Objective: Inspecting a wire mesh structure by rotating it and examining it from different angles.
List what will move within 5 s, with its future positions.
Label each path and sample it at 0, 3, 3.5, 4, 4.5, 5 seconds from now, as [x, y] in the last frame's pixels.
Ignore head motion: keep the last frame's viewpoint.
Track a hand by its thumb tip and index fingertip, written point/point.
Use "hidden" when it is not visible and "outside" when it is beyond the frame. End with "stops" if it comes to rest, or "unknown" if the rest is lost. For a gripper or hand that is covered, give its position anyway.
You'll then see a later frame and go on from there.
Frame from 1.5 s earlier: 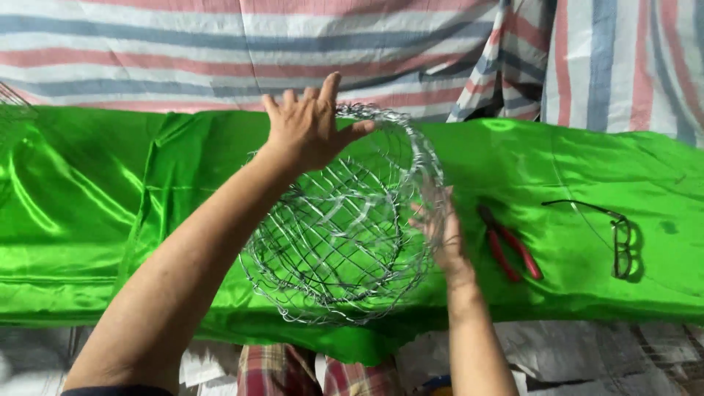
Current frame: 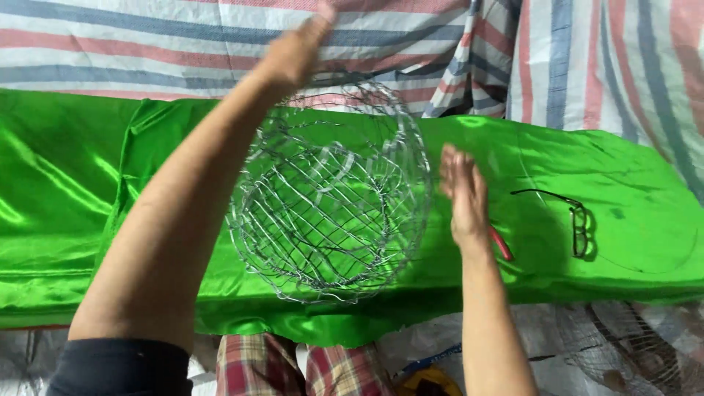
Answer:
silver wire mesh basket: [330, 192] [344, 158] [342, 163] [336, 167] [333, 174] [341, 174]
left hand: [325, 9]/[324, 17] [293, 259]/[297, 253] [299, 267]/[304, 273] [223, 224]/[208, 196] [227, 191]/[227, 160] [248, 169]/[261, 183]

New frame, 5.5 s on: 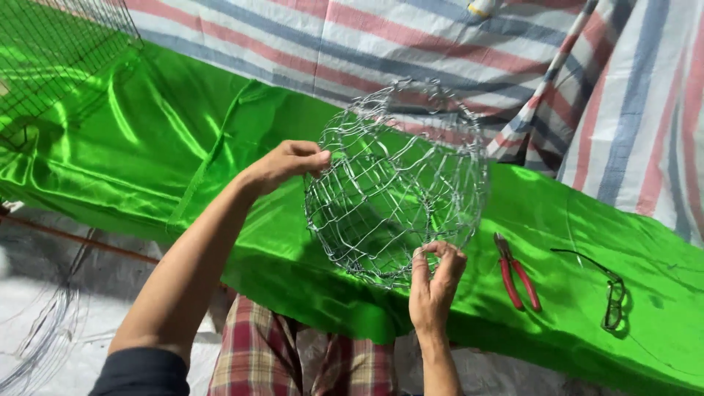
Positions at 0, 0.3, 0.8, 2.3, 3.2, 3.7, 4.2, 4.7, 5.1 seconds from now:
silver wire mesh basket: [396, 183] [398, 185] [399, 182] [398, 175] [403, 178] [404, 172] [389, 173] [390, 169] [384, 169]
left hand: [325, 152]/[322, 165] [323, 99]/[343, 118] [343, 120]/[338, 124] [328, 124]/[334, 141] [332, 88]/[354, 107] [302, 158]/[315, 133] [308, 187]/[318, 166] [313, 175]/[310, 171] [294, 180]/[281, 158]
right hand: [419, 256]/[425, 251] [426, 259]/[427, 255] [426, 262]/[424, 253] [420, 259]/[420, 245] [431, 264]/[430, 252] [495, 209]/[494, 200] [476, 200]/[490, 182] [450, 204]/[472, 180] [459, 257]/[465, 246]

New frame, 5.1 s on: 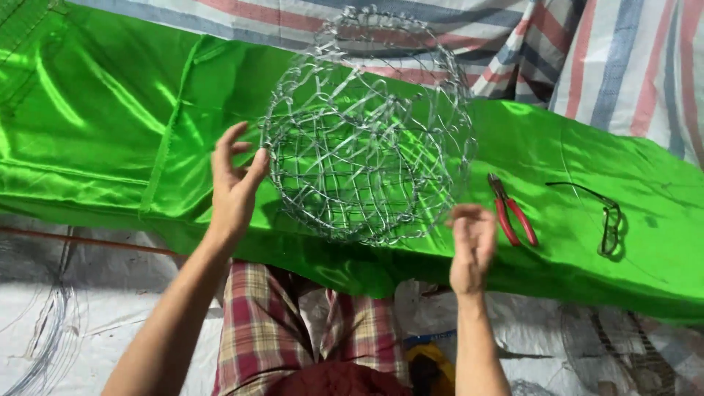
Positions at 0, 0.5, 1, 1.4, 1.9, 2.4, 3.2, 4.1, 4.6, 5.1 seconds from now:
silver wire mesh basket: [368, 128] [367, 124] [368, 124] [376, 135] [358, 137] [364, 144] stops
left hand: [268, 152]/[250, 128] [351, 230]/[317, 184] [350, 233]/[319, 195] [331, 190]/[295, 147] [368, 13]/outside [370, 15]/[356, 22] [397, 56]/[366, 49] [417, 14]/[412, 19] [437, 120]/[378, 138] [423, 120]/[391, 144]
right hand: [457, 213]/[463, 200] [412, 233]/[411, 223] [404, 225]/[418, 228] [422, 229]/[429, 221] [383, 74]/[386, 84] [417, 65]/[409, 73] [390, 115]/[404, 123] [423, 115]/[423, 123] [442, 103]/[439, 117] [441, 105]/[438, 127]

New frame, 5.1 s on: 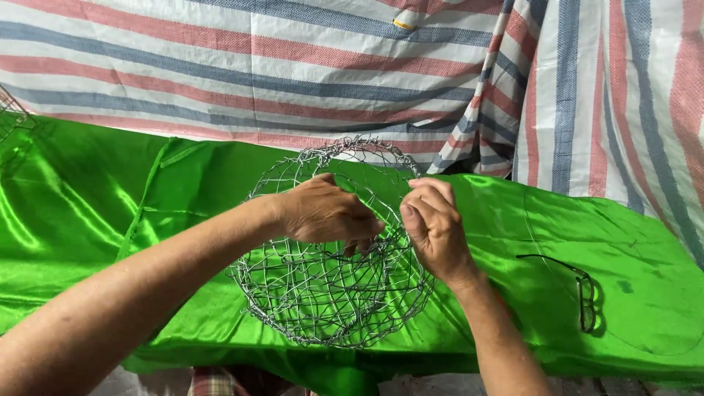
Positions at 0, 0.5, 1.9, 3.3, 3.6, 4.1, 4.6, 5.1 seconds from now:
silver wire mesh basket: [336, 243] [335, 239] [345, 220] [344, 230] [341, 237] [333, 230] [339, 247] [333, 237]
left hand: [385, 230]/[358, 247] [374, 244]/[339, 249] [176, 264]/[173, 254] [372, 140]/[354, 157] [279, 181]/[281, 155] [259, 205]/[251, 175] [372, 236]/[357, 222] [368, 221]/[348, 227]
right hand: [402, 205]/[404, 219] [400, 201]/[407, 218] [395, 139]/[402, 94] [340, 207]/[375, 225] [325, 190]/[351, 186] [375, 162]/[377, 159] [378, 242]/[386, 209] [386, 223]/[395, 221]

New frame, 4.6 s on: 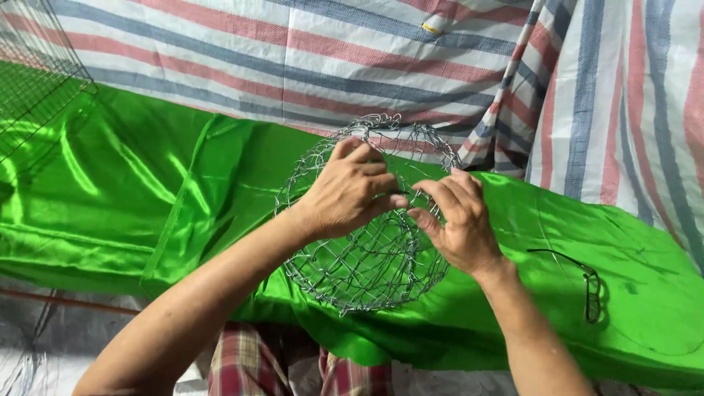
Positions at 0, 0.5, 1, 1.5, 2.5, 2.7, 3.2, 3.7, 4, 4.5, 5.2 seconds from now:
silver wire mesh basket: [371, 216] [369, 201] [367, 205] [369, 218] [371, 217] [367, 213] [363, 207] [367, 205] [362, 202] [358, 192] [350, 207]
left hand: [407, 201]/[392, 191] [404, 188]/[382, 196] [409, 189]/[384, 199] [394, 111]/[377, 106] [402, 113]/[384, 118] [388, 104]/[383, 107] [409, 107]/[372, 119] [390, 173]/[381, 168] [404, 183]/[371, 184] [399, 144]/[352, 175] [311, 144]/[312, 127]
right hand: [410, 210]/[418, 184] [418, 194]/[425, 195] [424, 203]/[425, 207] [419, 132]/[424, 127] [423, 111]/[420, 132] [406, 112]/[399, 111] [415, 119]/[423, 103] [406, 200]/[401, 186] [406, 182]/[421, 204] [418, 145]/[439, 183] [459, 179]/[456, 152]

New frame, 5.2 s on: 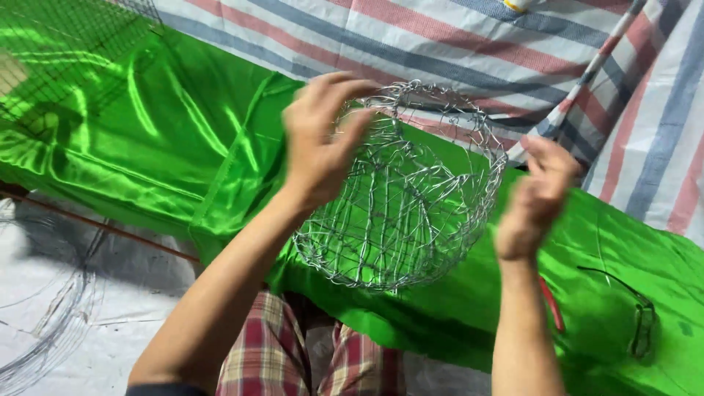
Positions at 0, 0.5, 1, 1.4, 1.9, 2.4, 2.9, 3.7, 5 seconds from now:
silver wire mesh basket: [398, 187] [408, 174] [378, 172] [408, 163] [392, 191] [391, 194] [404, 190] [386, 176] [395, 186]
left hand: [370, 113]/[372, 96] [273, 138]/[288, 142] [261, 168]/[280, 171] [266, 136]/[295, 144] [266, 175]/[274, 153] [284, 170]/[293, 149] [315, 119]/[334, 119] [289, 129]/[305, 123] [300, 163]/[305, 140]
right hand: [522, 177]/[522, 146] [556, 191]/[528, 174] [516, 193]/[508, 166] [535, 202]/[539, 160] [517, 218]/[502, 205] [488, 219]/[465, 199] [489, 265]/[483, 240] [457, 282]/[438, 274] [517, 235]/[497, 206]

